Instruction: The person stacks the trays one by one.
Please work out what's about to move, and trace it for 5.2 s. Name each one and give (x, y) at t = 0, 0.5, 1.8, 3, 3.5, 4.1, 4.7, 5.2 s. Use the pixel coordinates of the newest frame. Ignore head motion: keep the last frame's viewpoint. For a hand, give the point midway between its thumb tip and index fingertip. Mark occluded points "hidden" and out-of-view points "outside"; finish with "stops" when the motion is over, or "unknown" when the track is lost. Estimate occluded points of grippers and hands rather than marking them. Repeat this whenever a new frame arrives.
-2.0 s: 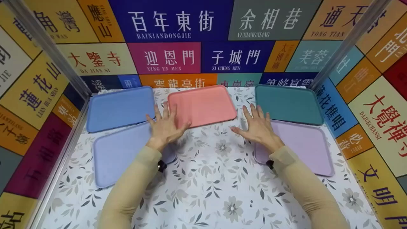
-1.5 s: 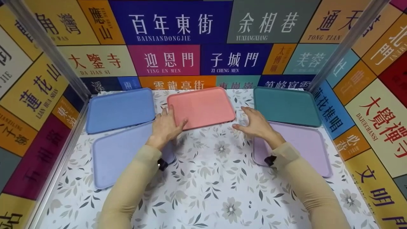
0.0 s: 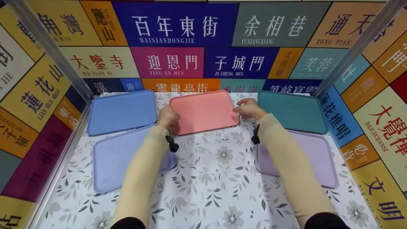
pink tray: (204, 113) (204, 112) (209, 106) (211, 102) (214, 102) (217, 104) (213, 109) (205, 118)
left hand: (180, 115) (180, 114) (180, 107) (182, 105) (185, 105) (188, 107) (184, 102) (188, 104)
right hand: (239, 105) (238, 107) (244, 101) (245, 105) (234, 110) (236, 111) (239, 112) (236, 114)

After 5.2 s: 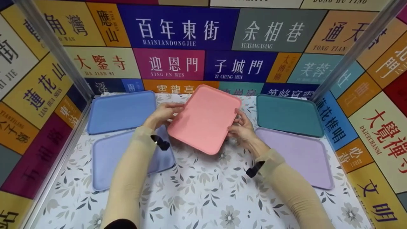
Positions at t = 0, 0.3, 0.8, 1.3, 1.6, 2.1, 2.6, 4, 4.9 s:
left hand: (188, 105) (189, 111) (189, 111) (192, 114) (193, 116) (192, 118) (192, 119) (177, 122) (149, 134)
right hand: (235, 116) (236, 116) (236, 111) (236, 112) (236, 115) (235, 117) (235, 118) (218, 116) (191, 128)

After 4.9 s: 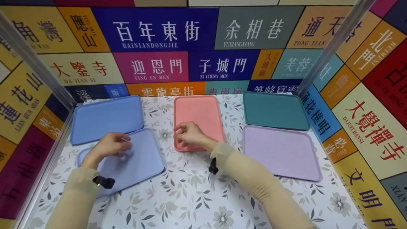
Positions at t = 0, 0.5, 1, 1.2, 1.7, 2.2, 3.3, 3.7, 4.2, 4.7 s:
pale periwinkle blue tray: (124, 163) (124, 163) (124, 163) (124, 163) (122, 164) (122, 163) (129, 148) (136, 143) (137, 130) (142, 120)
left hand: (136, 140) (112, 146) (91, 159) (87, 163) (82, 166) (82, 164) (88, 146) (96, 140) (102, 131) (109, 128)
right hand: (179, 131) (170, 137) (165, 141) (163, 143) (161, 145) (162, 145) (172, 129) (179, 126) (184, 119) (182, 112)

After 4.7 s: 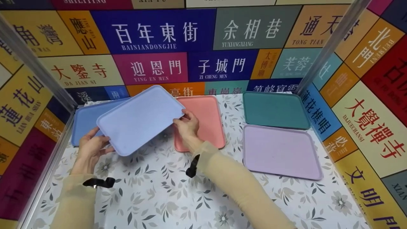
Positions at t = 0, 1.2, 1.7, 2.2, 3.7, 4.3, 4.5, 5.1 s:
pale periwinkle blue tray: (141, 120) (151, 115) (151, 119) (151, 128) (175, 127) (190, 123) (196, 123) (199, 121)
left hand: (109, 130) (122, 127) (119, 122) (127, 121) (153, 124) (169, 120) (174, 120) (180, 118)
right hand: (182, 113) (180, 117) (183, 117) (183, 120) (202, 112) (216, 110) (220, 110) (224, 110)

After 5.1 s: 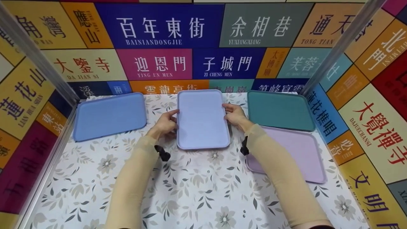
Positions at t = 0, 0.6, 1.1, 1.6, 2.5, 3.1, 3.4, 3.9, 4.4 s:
lilac tray: (296, 151) (296, 151) (296, 151) (296, 151) (296, 151) (296, 151) (296, 151) (296, 151) (279, 148)
left hand: (183, 116) (183, 117) (182, 118) (185, 115) (226, 123) (242, 131) (244, 133) (247, 136) (249, 142)
right hand: (228, 109) (228, 111) (227, 112) (233, 115) (270, 118) (289, 125) (299, 128) (313, 133) (319, 141)

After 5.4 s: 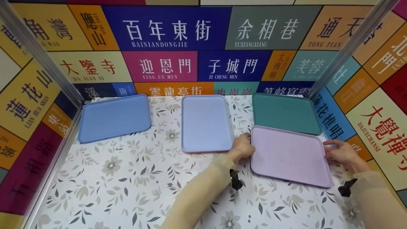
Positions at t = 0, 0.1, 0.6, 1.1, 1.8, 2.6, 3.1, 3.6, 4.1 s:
lilac tray: (290, 156) (290, 156) (293, 155) (284, 150) (270, 148) (247, 139) (238, 134) (232, 124) (233, 121)
left hand: (255, 139) (255, 138) (256, 139) (249, 132) (234, 126) (214, 120) (207, 118) stops
right hand: (327, 147) (328, 147) (325, 143) (317, 136) (301, 128) (283, 120) (279, 121) (272, 119) (257, 121)

